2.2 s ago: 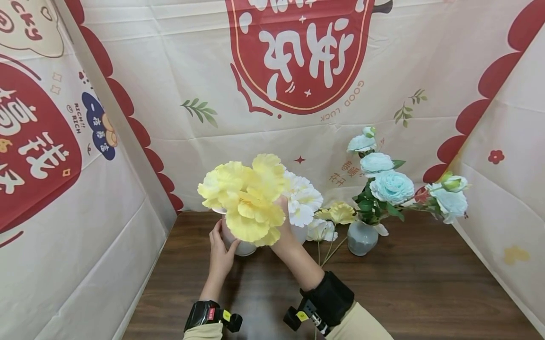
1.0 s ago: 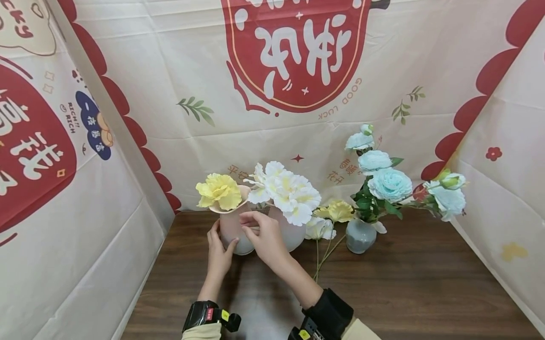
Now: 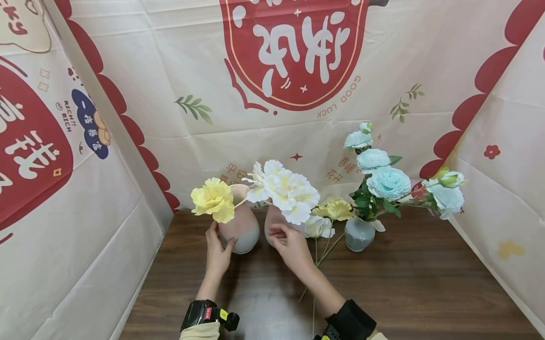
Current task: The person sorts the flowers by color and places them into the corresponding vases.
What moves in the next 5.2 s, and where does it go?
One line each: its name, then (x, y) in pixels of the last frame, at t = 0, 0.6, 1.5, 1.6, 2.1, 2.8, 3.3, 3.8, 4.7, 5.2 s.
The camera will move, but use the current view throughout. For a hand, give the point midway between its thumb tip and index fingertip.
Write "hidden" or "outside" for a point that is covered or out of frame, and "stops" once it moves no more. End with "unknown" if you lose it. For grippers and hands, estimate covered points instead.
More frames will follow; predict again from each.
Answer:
yellow artificial flower: (336, 210) (336, 210) (336, 210) (336, 210) (336, 210) (336, 213) (333, 211) (332, 210) (333, 204) (327, 195)
right hand: (278, 233) (302, 239) (333, 242) (334, 242) (335, 243) (332, 250) (335, 250) (335, 249) (335, 246) (335, 242)

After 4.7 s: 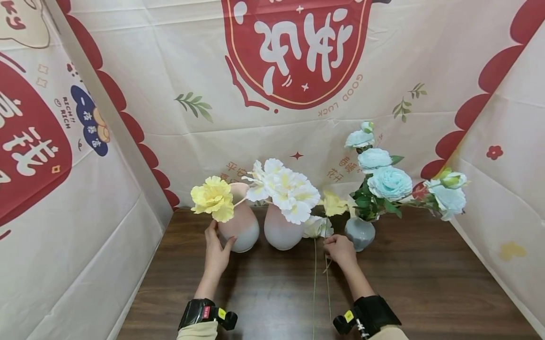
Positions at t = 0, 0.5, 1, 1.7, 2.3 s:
yellow artificial flower: (333, 204) (327, 195) (335, 189) (344, 190) (343, 194)
right hand: (334, 246) (335, 242) (341, 236) (342, 231) (335, 231)

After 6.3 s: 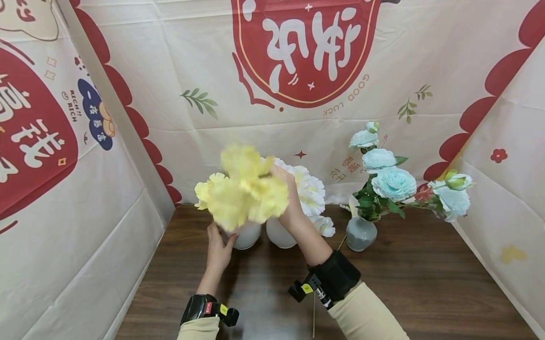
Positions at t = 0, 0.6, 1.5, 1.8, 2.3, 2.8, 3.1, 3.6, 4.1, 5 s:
yellow artificial flower: (245, 191) (234, 196) stops
right hand: (268, 183) (273, 180) (287, 179) (294, 176) (309, 174) (323, 186) (331, 196) (334, 213) (336, 225) (331, 245)

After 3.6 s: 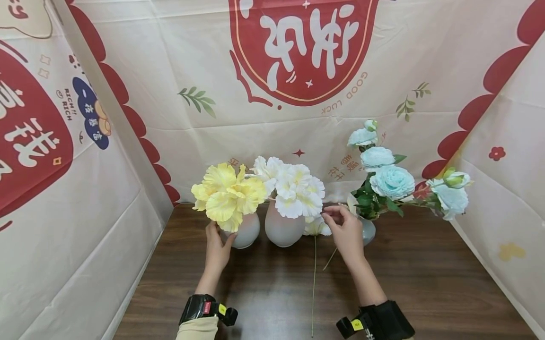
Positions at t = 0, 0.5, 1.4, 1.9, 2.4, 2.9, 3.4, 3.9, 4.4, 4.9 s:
white artificial flower: (317, 226) (317, 226) (317, 226) (317, 226) (317, 226) (320, 225) (319, 218) (331, 207) (344, 199) (356, 196)
right hand: (332, 212) (334, 224) (329, 244) (326, 251) (326, 253) (326, 254) (329, 251) (335, 242) (339, 232) (344, 225)

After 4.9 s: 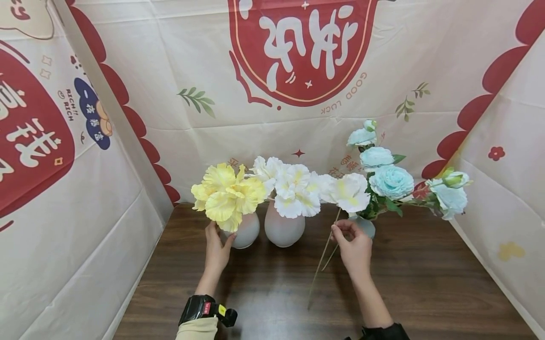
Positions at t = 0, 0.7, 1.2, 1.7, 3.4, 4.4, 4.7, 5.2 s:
white artificial flower: (347, 193) (360, 193) (368, 186) (393, 182) (347, 161) (301, 188) (294, 192) (294, 192)
right hand: (343, 225) (347, 217) (345, 210) (347, 189) (334, 175) (318, 191) (324, 206) (336, 216)

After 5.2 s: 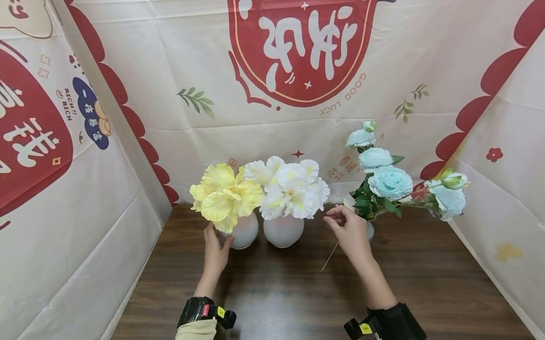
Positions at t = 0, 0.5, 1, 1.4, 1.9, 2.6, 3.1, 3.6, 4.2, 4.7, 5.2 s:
white artificial flower: (349, 201) (349, 201) (349, 201) (348, 204) (345, 206) (341, 202) (339, 186) (338, 171) (351, 196) hidden hidden
right hand: (335, 216) (343, 229) (345, 244) (340, 255) (341, 258) (341, 249) (339, 242) (337, 227) (334, 222) unknown

